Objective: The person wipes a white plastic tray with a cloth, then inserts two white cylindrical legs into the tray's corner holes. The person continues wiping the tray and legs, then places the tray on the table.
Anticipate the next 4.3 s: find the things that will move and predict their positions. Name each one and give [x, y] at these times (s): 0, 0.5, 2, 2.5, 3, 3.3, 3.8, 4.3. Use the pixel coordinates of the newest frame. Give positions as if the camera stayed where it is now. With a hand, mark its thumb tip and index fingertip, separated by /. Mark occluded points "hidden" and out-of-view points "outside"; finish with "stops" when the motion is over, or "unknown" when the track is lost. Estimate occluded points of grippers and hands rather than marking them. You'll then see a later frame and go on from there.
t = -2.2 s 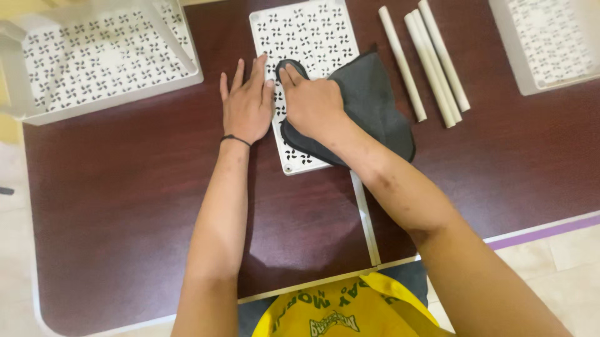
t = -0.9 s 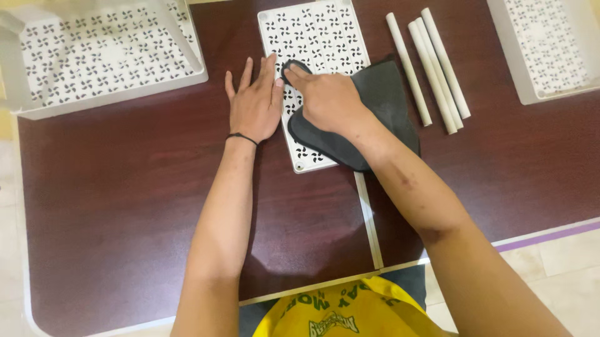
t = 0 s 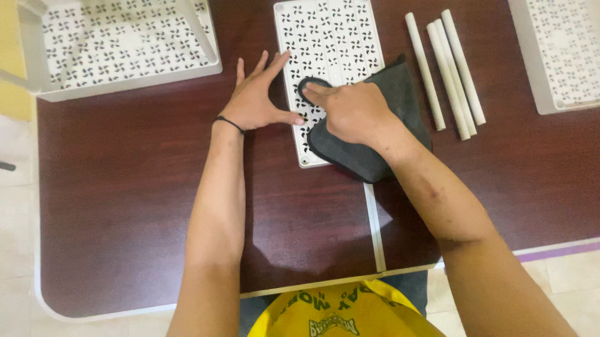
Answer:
dark grey cloth: [375, 122] [372, 106] [381, 112] [391, 120] [380, 95] [396, 116] [375, 98] [388, 103]
left hand: [301, 130]/[287, 54] [304, 125]/[280, 51] [314, 85]/[294, 56] [313, 84]/[300, 55] [315, 84]/[302, 55] stops
right hand: [333, 113]/[304, 91] [325, 100]/[302, 79] [348, 91]/[333, 60] [364, 130]/[351, 100] [341, 63]/[337, 33] [369, 118]/[364, 89] [362, 59]/[357, 35] [350, 82]/[340, 54]

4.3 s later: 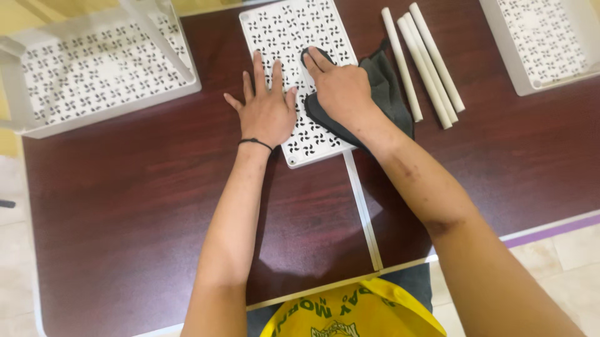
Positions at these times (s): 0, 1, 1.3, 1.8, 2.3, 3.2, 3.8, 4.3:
dark grey cloth: [366, 98] [355, 77] [367, 95] [357, 82] [356, 82] [374, 104] [375, 104] [352, 60]
left hand: [293, 89]/[277, 61] [294, 90]/[276, 61] [294, 92]/[277, 61] [295, 91]/[277, 62] [299, 97]/[281, 65] [303, 97]/[282, 66] [321, 95]/[308, 62] [316, 93]/[305, 63]
right hand: [326, 81]/[312, 55] [324, 40]/[320, 15] [329, 76]/[323, 51] [329, 51]/[324, 29] [328, 53]/[316, 29] [345, 101]/[338, 72] [342, 92]/[341, 58] [313, 31]/[323, 6]

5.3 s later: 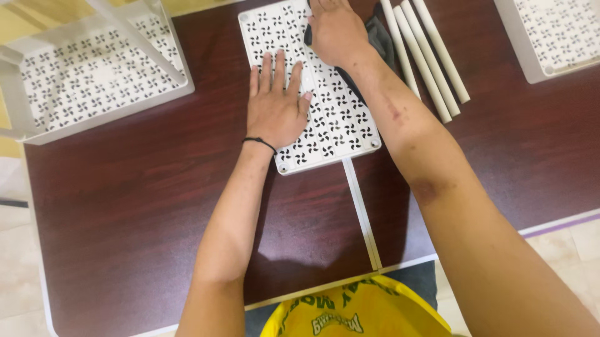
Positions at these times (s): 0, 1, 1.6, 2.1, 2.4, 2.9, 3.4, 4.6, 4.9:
dark grey cloth: [358, 49] [367, 58] [382, 87] [372, 44] [378, 73] [388, 113] [390, 126] [394, 133] [389, 130]
left hand: [308, 93]/[297, 62] [306, 92]/[295, 60] [310, 96]/[296, 61] [312, 98]/[295, 61] [310, 93]/[289, 56] [310, 94]/[288, 56] [309, 95]/[285, 58] [311, 95]/[285, 58] [310, 96]/[290, 58]
right hand: [311, 20]/outside [340, 30]/[329, 12] [359, 86]/[348, 59] [337, 23]/[334, 18] [341, 69]/[343, 39] [348, 117]/[355, 91] [348, 139]/[354, 73] [361, 119]/[362, 94] [361, 121]/[358, 110]

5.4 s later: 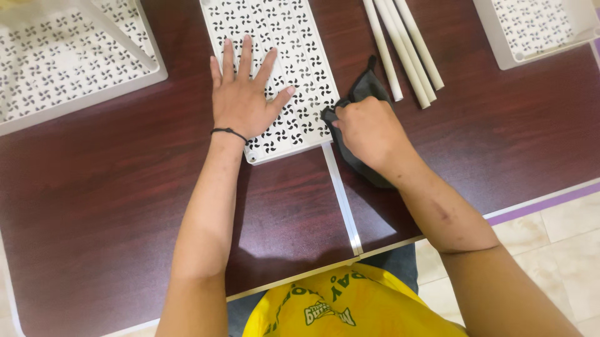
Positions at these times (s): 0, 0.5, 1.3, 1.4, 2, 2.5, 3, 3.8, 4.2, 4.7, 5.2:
dark grey cloth: [364, 126] [356, 127] [348, 127] [346, 125] [342, 126] [338, 124] [325, 115] [316, 127] [317, 126] [314, 91] [327, 113]
left hand: [292, 88]/[273, 47] [292, 89]/[274, 49] [276, 79]/[272, 49] [275, 79]/[272, 49] [259, 75]/[235, 46] [244, 69]/[233, 45] [219, 57]/[229, 50] [228, 64]/[228, 49] stops
right hand: [335, 120]/[344, 120] [320, 114]/[324, 86] [297, 128]/[317, 59] [291, 110]/[314, 55] [282, 125]/[313, 45] [282, 146]/[303, 61] [262, 146]/[272, 58] [260, 158]/[266, 74] [263, 150]/[274, 72] [251, 80]/[269, 15] [294, 99]/[292, 65]

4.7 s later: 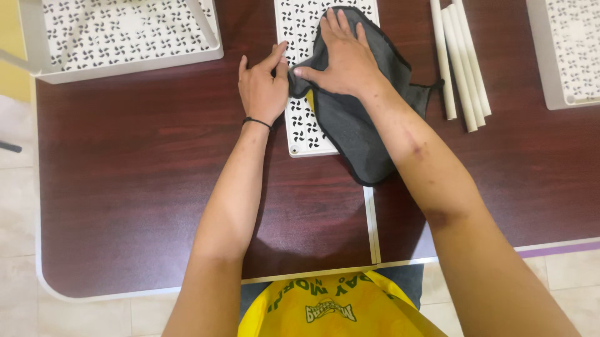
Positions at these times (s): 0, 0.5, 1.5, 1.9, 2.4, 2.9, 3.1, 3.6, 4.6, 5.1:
dark grey cloth: [358, 97] [368, 120] [382, 106] [386, 94] [384, 94] [383, 95] [379, 104] [371, 63] [372, 52] [380, 97]
left hand: [285, 60]/[288, 43] [283, 60]/[287, 45] [313, 75]/[284, 32] [318, 77]/[290, 35] [318, 76]/[291, 32] [315, 75]/[290, 32] [311, 66]/[286, 36] stops
right hand: [301, 76]/[329, 18] [340, 101]/[343, 69] [369, 53]/[356, 30] [372, 38]/[359, 12] [368, 37]/[354, 3] [368, 56]/[367, 29] [347, 98]/[351, 67] [364, 19]/outside outside [376, 60]/[374, 43]

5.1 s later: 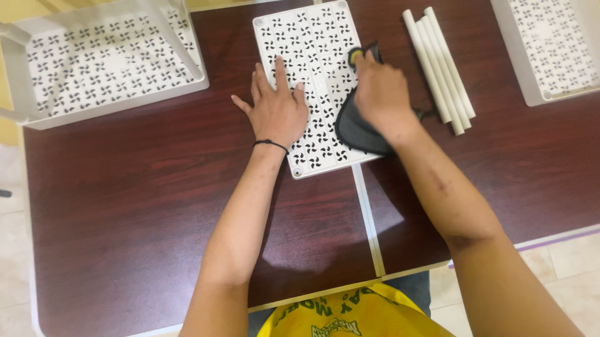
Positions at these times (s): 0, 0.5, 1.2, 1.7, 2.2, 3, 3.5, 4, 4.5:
white perforated plastic tray: [317, 89] [320, 87] [322, 84] [330, 84] [356, 109] [358, 139] [351, 119] [345, 167] [297, 81]
dark grey cloth: [370, 110] [358, 64] [362, 84] [369, 62] [432, 92] [493, 99] [499, 56] [449, 97] [380, 73]
left hand: [299, 88]/[275, 59] [309, 89]/[275, 59] [309, 84]/[277, 54] [308, 74]/[272, 33] [294, 124]/[264, 49] [308, 149]/[274, 78] [322, 146]/[281, 85] [401, 183]/[343, 111] [296, 104]/[251, 41]
right hand: [362, 76]/[358, 60] [345, 17]/outside [350, 22]/[358, 2] outside [492, 19]/outside [387, 170]/[345, 128] [452, 129]/[397, 90] [459, 121]/[427, 64] outside

